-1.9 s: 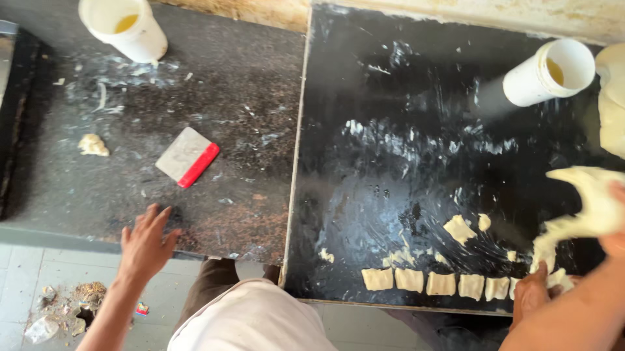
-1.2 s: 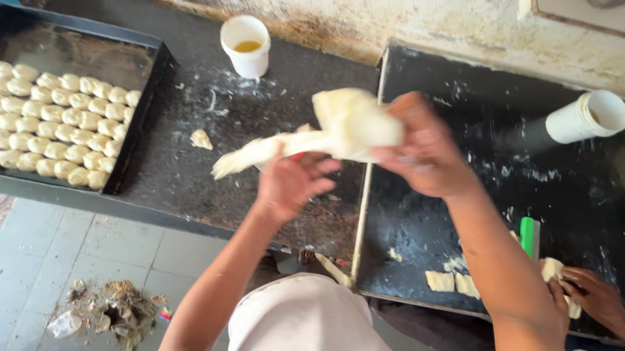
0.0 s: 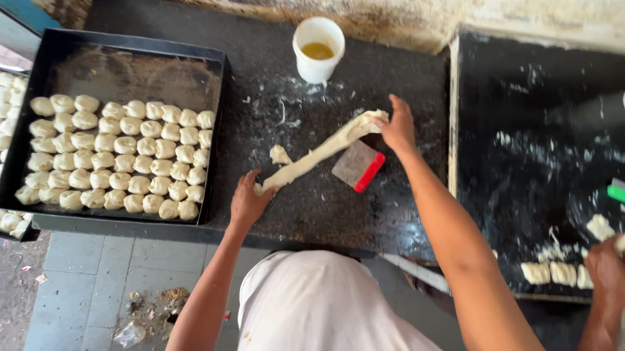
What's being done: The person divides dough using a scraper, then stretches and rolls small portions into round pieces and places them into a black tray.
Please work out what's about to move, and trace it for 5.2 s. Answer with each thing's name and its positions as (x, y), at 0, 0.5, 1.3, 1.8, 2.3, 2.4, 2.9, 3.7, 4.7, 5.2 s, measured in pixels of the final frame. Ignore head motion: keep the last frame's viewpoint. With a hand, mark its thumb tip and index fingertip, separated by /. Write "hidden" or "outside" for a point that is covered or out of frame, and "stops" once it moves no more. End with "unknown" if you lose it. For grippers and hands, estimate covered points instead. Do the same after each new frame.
red-handled dough scraper: (358, 166) (353, 166) (288, 164) (337, 148) (364, 130) (374, 113) (387, 164) (355, 182) stops
small dough piece: hidden hidden hidden (256, 186) (264, 188) (265, 194) (258, 180) (282, 154) (228, 153) (227, 157)
left hand: (276, 191)/(258, 174) (263, 190)/(252, 171) (257, 208)/(256, 191) (247, 189)/(252, 174) (264, 195)/(265, 182) (267, 194)/(269, 182) (252, 182)/(256, 168) (271, 157)/(277, 145) (231, 166)/(228, 155) (215, 159)/(226, 146)
right hand: (377, 120)/(380, 107) (358, 172)/(338, 154) (284, 160)/(293, 148) (333, 140)/(345, 132) (363, 116)/(373, 109) (371, 112)/(383, 105) (381, 145)/(404, 132) (290, 161)/(285, 152) (266, 208)/(266, 184) (225, 175)/(207, 159)

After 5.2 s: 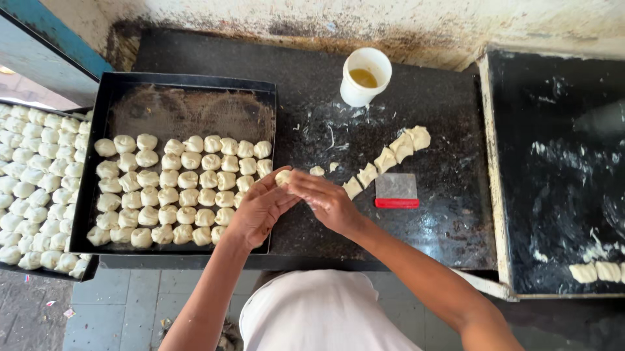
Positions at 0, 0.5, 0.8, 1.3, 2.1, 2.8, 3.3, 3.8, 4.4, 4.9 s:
small dough piece: (284, 178) (275, 151) (270, 137) (266, 130) stops
small dough piece: (337, 195) (337, 195) (329, 192) (316, 186) (345, 199) (339, 201) (326, 206) (292, 186) (249, 131) (249, 131)
small dough piece: (353, 187) (353, 187) (353, 187) (353, 187) (353, 187) (353, 187) (353, 187) (353, 187) (353, 187) (331, 185)
left hand: (282, 183)/(288, 169) (224, 151)/(229, 134) (251, 136)/(253, 115) (309, 190)/(313, 161) (340, 197)/(335, 185) (350, 214)/(351, 199) (328, 212)/(323, 209) (293, 200)/(298, 175) (219, 171)/(207, 155) (305, 200)/(302, 179)
right hand: (299, 199)/(286, 186) (266, 170)/(242, 159) (282, 138)/(266, 128) (323, 186)/(322, 170) (362, 207)/(362, 201) (360, 202)/(354, 188) (345, 206)/(337, 197) (301, 186)/(295, 159) (264, 133)/(259, 116) (339, 184)/(335, 172)

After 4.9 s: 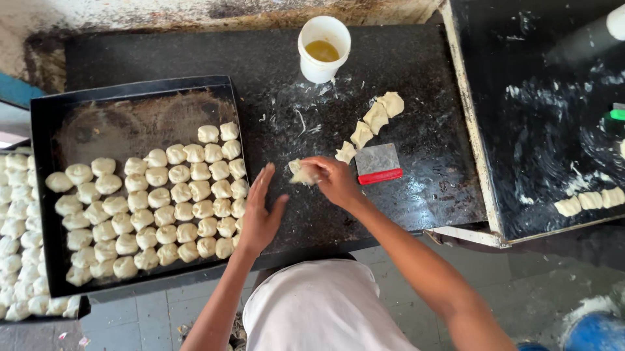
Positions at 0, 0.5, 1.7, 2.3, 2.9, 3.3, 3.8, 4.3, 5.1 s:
small dough piece: (303, 173) (275, 188) (317, 196) (297, 190) (262, 190) (229, 163) (192, 132) stops
small dough piece: (346, 152) (346, 152) (346, 152) (346, 152) (346, 152) (346, 152) (346, 152) (273, 171) (298, 192)
ragged dough scrap: (297, 167) (297, 169) (294, 168) (294, 168) (294, 168) (294, 168) (278, 165) (300, 175) hidden
left hand: (278, 195)/(270, 174) (275, 194)/(270, 183) (310, 207)/(309, 196) (311, 206)/(303, 194) (256, 202)/(257, 178) (131, 218)/(111, 184) (176, 221)/(164, 204) (277, 180)/(276, 162) (307, 199)/(283, 184)
right hand: (310, 171)/(303, 159) (303, 172)/(297, 164) (323, 195)/(312, 188) (312, 190)/(300, 183) (260, 192)/(245, 172) (194, 188)/(168, 184) (282, 177)/(275, 169) (295, 173)/(296, 150) (375, 118)/(361, 112)

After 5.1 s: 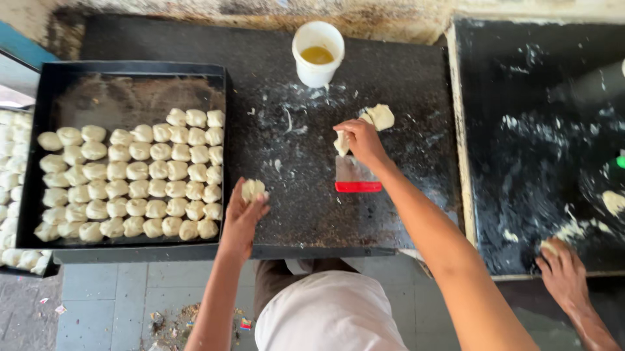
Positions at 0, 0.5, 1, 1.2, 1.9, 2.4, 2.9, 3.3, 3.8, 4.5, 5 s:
small dough piece: (254, 191) (275, 188) (263, 185) stops
small dough piece: (342, 142) (339, 153) (330, 156) (293, 183) (239, 210) (237, 208) (223, 192) hidden hidden (161, 121) (161, 121)
small dough piece: (366, 118) (366, 118) (366, 118) (366, 118) (366, 118) (366, 118) (366, 118) (366, 118) (366, 118) (256, 161) (268, 187)
left hand: (257, 198)/(241, 180) (289, 201)/(282, 184) (301, 196)/(289, 174) (291, 191)/(284, 175) (237, 223)/(219, 204) (239, 225)/(230, 206) (212, 196)/(220, 176) (204, 177)/(205, 158) (185, 118)/(171, 96) (254, 173)/(262, 158) (257, 187)/(270, 173)
right hand: (345, 134)/(332, 126) (338, 152)/(332, 143) (330, 161)/(322, 152) (304, 184)/(292, 176) (239, 228)/(224, 221) (240, 214)/(228, 203) (232, 205)/(219, 204) (236, 155)/(226, 155) (315, 187)/(320, 181) (251, 187)/(252, 159) (270, 183)/(270, 171)

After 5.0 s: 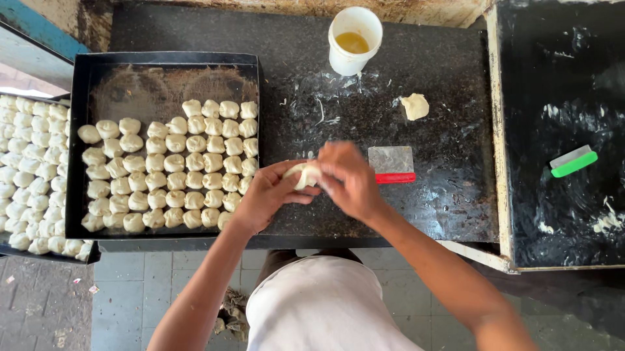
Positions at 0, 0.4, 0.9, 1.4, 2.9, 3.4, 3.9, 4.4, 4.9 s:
small dough piece: (305, 175) (309, 174) (306, 171) (284, 156) (172, 116) stops
small dough piece: (415, 106) (415, 106) (415, 106) (415, 106) (407, 100) (274, 153) (302, 172) (331, 180) (302, 176)
left hand: (298, 177)/(309, 162) (300, 167)/(299, 155) (299, 171)/(297, 165) (282, 160)/(275, 144) (216, 145)/(208, 120) (275, 169)/(277, 155) (297, 174)/(308, 160) (321, 185)/(322, 174) (300, 172)/(300, 163)
right hand: (315, 172)/(314, 161) (321, 194)/(325, 190) (312, 177)/(304, 169) (293, 195)/(292, 191) (413, 108)/(420, 111) (288, 180)/(293, 154) (311, 202)/(307, 178) (329, 182)/(330, 175) (312, 172)/(308, 152)

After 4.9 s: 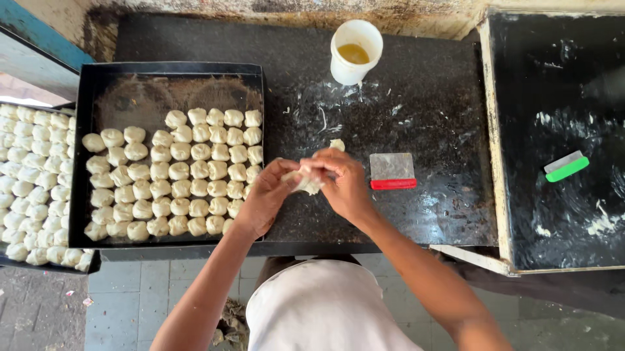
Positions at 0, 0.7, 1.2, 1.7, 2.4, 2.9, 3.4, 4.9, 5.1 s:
small dough piece: hidden hidden (297, 174) (264, 165) (320, 184) (333, 191) (305, 176) (161, 122) (161, 122)
small dough piece: (304, 179) hidden hidden (153, 121) stops
ragged dough scrap: (337, 145) (337, 145) (337, 145) (332, 155) (341, 159) stops
left hand: (300, 177)/(299, 168) (233, 173)/(241, 161) (182, 141)/(170, 112) (264, 169)/(263, 158) (316, 192)/(318, 173) (324, 202)/(322, 184) (299, 185)/(306, 166) (302, 202)/(305, 180) (315, 209)/(319, 186)
right hand: (312, 177)/(308, 158) (260, 168)/(252, 156) (306, 179)/(301, 164) (333, 166)/(333, 160) (322, 201)/(319, 188) (334, 193)/(321, 174) (313, 198)/(305, 187) (352, 174)/(363, 160) (384, 190)/(380, 158)

